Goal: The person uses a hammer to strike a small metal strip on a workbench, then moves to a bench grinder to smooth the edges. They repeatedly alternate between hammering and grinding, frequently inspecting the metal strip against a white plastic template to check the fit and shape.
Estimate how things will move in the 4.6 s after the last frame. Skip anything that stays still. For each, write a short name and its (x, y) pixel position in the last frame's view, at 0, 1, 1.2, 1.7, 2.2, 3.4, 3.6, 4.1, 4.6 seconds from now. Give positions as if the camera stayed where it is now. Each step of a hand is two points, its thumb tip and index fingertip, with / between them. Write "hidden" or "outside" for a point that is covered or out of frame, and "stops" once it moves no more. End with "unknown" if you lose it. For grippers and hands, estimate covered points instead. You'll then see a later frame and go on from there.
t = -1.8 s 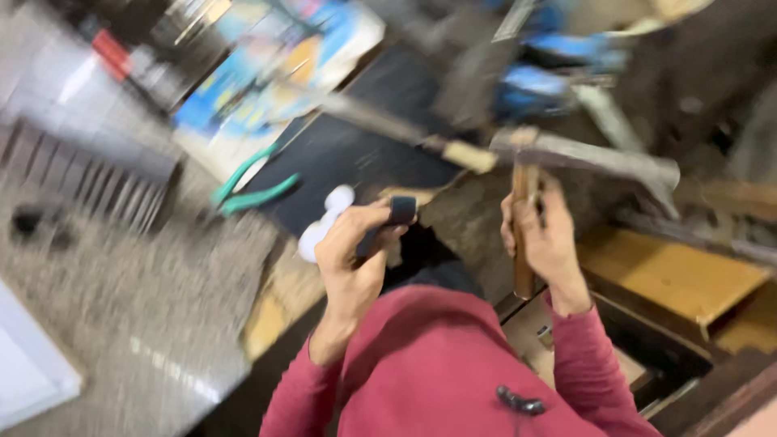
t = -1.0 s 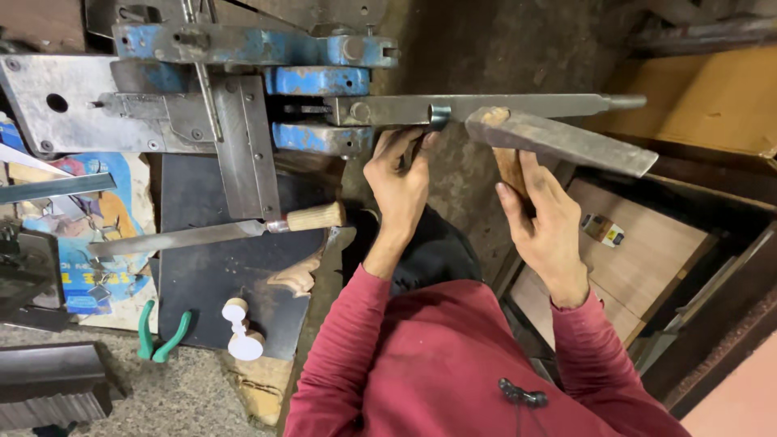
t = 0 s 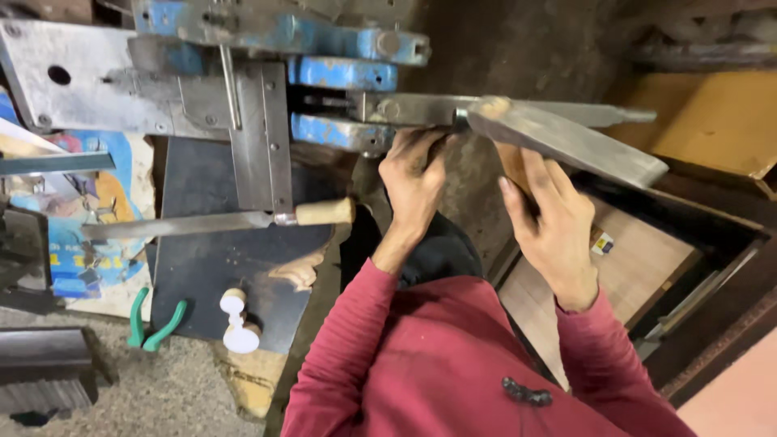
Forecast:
wooden-handled hammer: (515, 164) (302, 294) (219, 309) (198, 302) stops
curved metal strip: (460, 117) (146, 365) (139, 414) (130, 414) outside outside outside (136, 414) (81, 385)
white double-lobed template: (237, 322) (237, 322) (237, 322) (226, 301) (146, 361) (116, 408) (114, 408) (216, 342) (219, 334)
left hand: (444, 141)/(442, 129) (173, 377)/(136, 359) (153, 417)/(130, 398) (140, 429)/(121, 404) outside outside outside (167, 427)/(115, 419) (120, 399)/(72, 403)
right hand: (500, 178)/(518, 138) (312, 314)/(289, 271) (235, 316)/(191, 294) (218, 322)/(191, 313) (160, 420)/(133, 385) outside/(106, 420) outside/(106, 417) (207, 347)/(179, 356) (410, 228)/(412, 208)

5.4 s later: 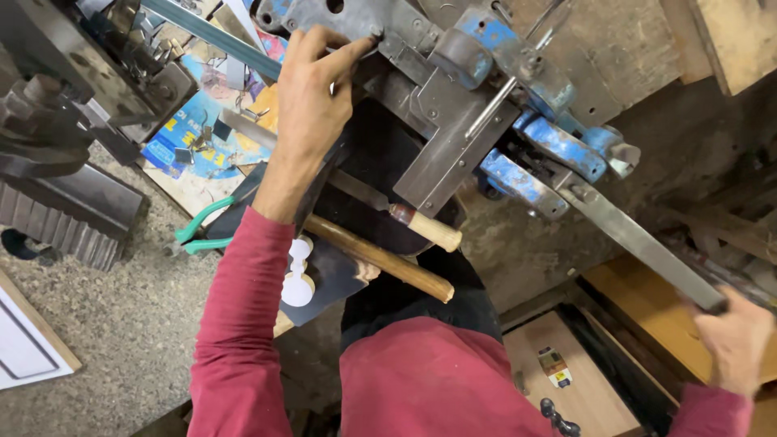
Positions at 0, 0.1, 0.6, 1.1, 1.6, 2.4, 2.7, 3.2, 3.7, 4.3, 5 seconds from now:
curved metal strip: (374, 39) (372, 28) (377, 27) (374, 30) (375, 29) (379, 26) (368, 27) (203, 248) (163, 337) (141, 370) (131, 385)
white double-lobed template: (297, 271) (297, 271) (297, 271) (297, 271) (297, 271) (297, 271) (297, 271) (297, 271) (273, 260) (148, 355) (138, 367)
steel lever of the bending machine: (637, 243) (632, 235) (630, 237) (624, 235) (619, 239) (634, 248) (626, 229) (621, 223) stops
left hand: (342, 67)/(365, 35) (343, 61)/(367, 29) (350, 62)/(368, 32) (361, 61)/(368, 36) (365, 57)/(368, 36) (364, 50)/(363, 29) (358, 65)/(351, 48) (232, 290)/(205, 236) (172, 352)/(146, 314) (169, 399)/(137, 368) (164, 405)/(120, 387)
right hand: (680, 293)/(702, 291) (674, 292)/(696, 291) (675, 290)/(695, 287) (673, 296)/(695, 290) (668, 300)/(689, 297) (666, 290)/(689, 289) (660, 288)/(683, 283) (399, 290)/(388, 276) (304, 256)/(292, 242) (196, 358)/(187, 311) (203, 359)/(191, 315)

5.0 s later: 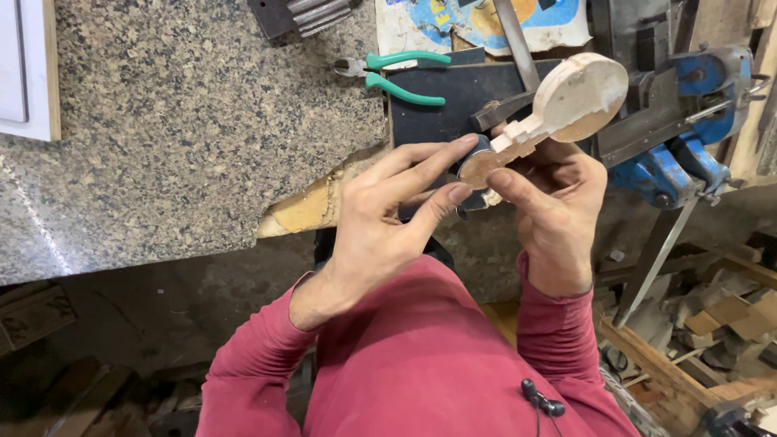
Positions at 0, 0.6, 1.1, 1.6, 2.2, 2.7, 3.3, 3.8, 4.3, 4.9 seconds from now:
curved metal strip: (476, 146) (490, 111) (647, 60) (607, 34) (603, 27) (601, 28) (599, 26) (597, 25) (673, 34) (476, 83)
white double-lobed template: (534, 125) (452, 159) hidden hidden hidden (457, 150) stops
steel lever of the bending machine: (656, 257) (656, 257) (605, 268) (587, 308) (584, 298) (582, 296) (597, 299) (587, 293) (601, 274) (682, 260)
left hand: (463, 192)/(469, 140) (472, 148)/(472, 123) (618, 79)/(633, 61) (594, 39)/(609, 27) (587, 32)/(611, 22) (580, 30)/(610, 24) (554, 19)/(577, 17) (560, 10)/(595, 21) (629, 54)/(677, 33) (480, 122)/(475, 66)
right hand: (494, 174)/(510, 127) (468, 162)/(468, 148) (598, 301)/(613, 305) (610, 360)/(619, 364) (606, 353)/(617, 349) (610, 356)/(619, 346) (607, 328)/(618, 335) (595, 332)/(605, 334) (600, 317)/(620, 317) (499, 177)/(498, 142)

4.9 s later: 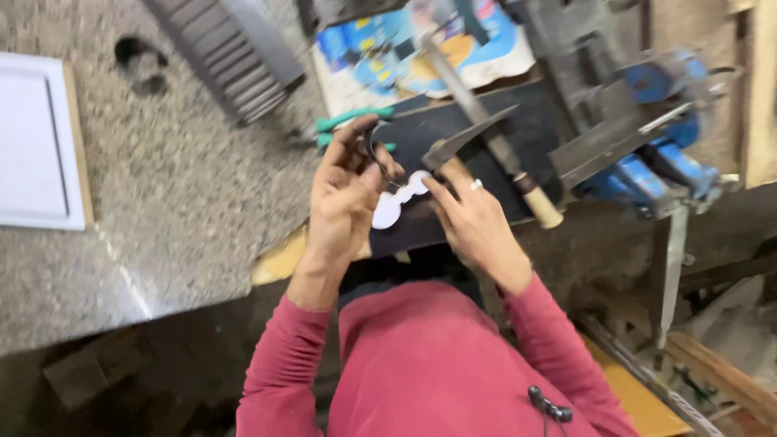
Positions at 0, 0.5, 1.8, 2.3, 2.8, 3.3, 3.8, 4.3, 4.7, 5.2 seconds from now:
wooden-handled hammer: (456, 170) (456, 170) (456, 170) (456, 170) (456, 170) (559, 254) (631, 334) (680, 295) (669, 287) (701, 280)
curved metal strip: (370, 136) (323, 167) (392, 171) (396, 161) (379, 182) (463, 194) (621, 239) (616, 242) (602, 246) (591, 240)
white double-lobed template: (401, 199) (450, 171) (444, 149) (445, 148) (399, 207) (392, 194) stops
left hand: (377, 170)/(371, 121) (318, 189)/(316, 146) (390, 202)/(384, 169) (390, 202)/(373, 149) (371, 204)/(368, 188) (458, 205)/(464, 197) (609, 245)/(607, 237) (598, 238)/(605, 228) (585, 240)/(588, 238) (571, 237)/(574, 235)
right hand: (436, 207)/(424, 177) (442, 195)/(431, 181) (426, 186)/(438, 153) (428, 182)/(441, 153) (435, 207)/(429, 192) (542, 265)/(541, 252) (599, 337)/(614, 324) (628, 304)/(655, 291) (616, 298)/(639, 285) (631, 294)/(663, 278)

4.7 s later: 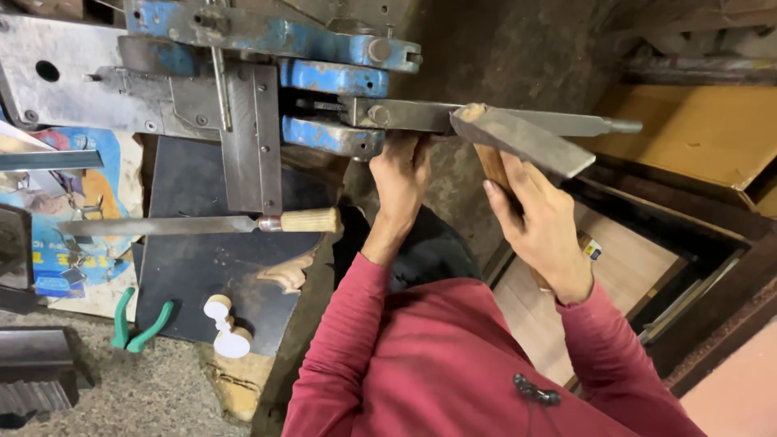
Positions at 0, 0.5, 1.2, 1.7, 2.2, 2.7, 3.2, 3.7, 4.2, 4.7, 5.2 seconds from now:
wooden-handled hammer: (495, 168) (491, 165) (495, 188) (493, 219) (220, 292) (217, 278) stops
curved metal strip: (447, 124) (438, 120) (451, 127) (398, 179) (148, 398) outside outside outside outside outside outside
white double-lobed template: (226, 327) (226, 327) (226, 327) (226, 327) (226, 327) (209, 323) (152, 383) (119, 417) (130, 402) (139, 392) (144, 401)
left hand: (425, 138)/(424, 134) (417, 140)/(416, 137) (416, 145)/(420, 134) (389, 201)/(381, 189) (157, 408)/(132, 392) outside/(118, 434) outside outside outside outside outside
right hand: (489, 187)/(503, 147) (489, 183)/(502, 136) (487, 198)/(503, 164) (491, 212)/(509, 177) (264, 272)/(209, 275) (208, 325)/(183, 319) (162, 425)/(139, 391) outside/(114, 425) outside/(126, 404) outside/(132, 396) outside/(140, 414)

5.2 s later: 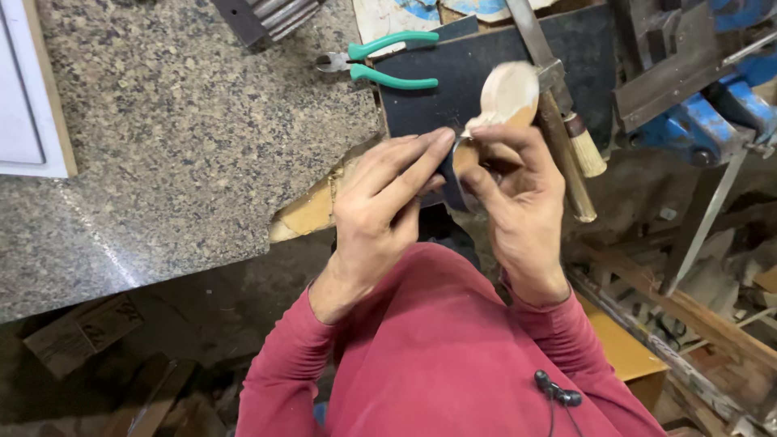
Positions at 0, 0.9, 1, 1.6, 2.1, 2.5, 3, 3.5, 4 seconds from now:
curved metal strip: (458, 152) (502, 118) (500, 114) (507, 120) (496, 127) (424, 90) (553, 37) outside outside
white double-lobed template: (492, 124) (483, 182) (482, 188) (488, 201) (478, 205) (423, 166) (417, 153) stops
steel lever of the bending machine: (704, 218) (704, 218) (704, 218) (704, 218) (704, 218) (704, 218) (704, 218) (621, 267) (604, 269)
left hand: (433, 181)/(445, 138) (460, 176)/(463, 126) (460, 172)/(459, 122) (468, 183)/(465, 146) (454, 181)/(449, 142) (422, 137)/(396, 79) (512, 85)/(526, 61) outside outside
right hand: (465, 168)/(487, 127) (513, 148)/(507, 143) (509, 149)/(513, 141) (500, 184)/(513, 160) (488, 189)/(502, 165) (422, 133)/(424, 111) (638, 222)/(670, 216) (641, 317)/(657, 321) (627, 310)/(641, 311)

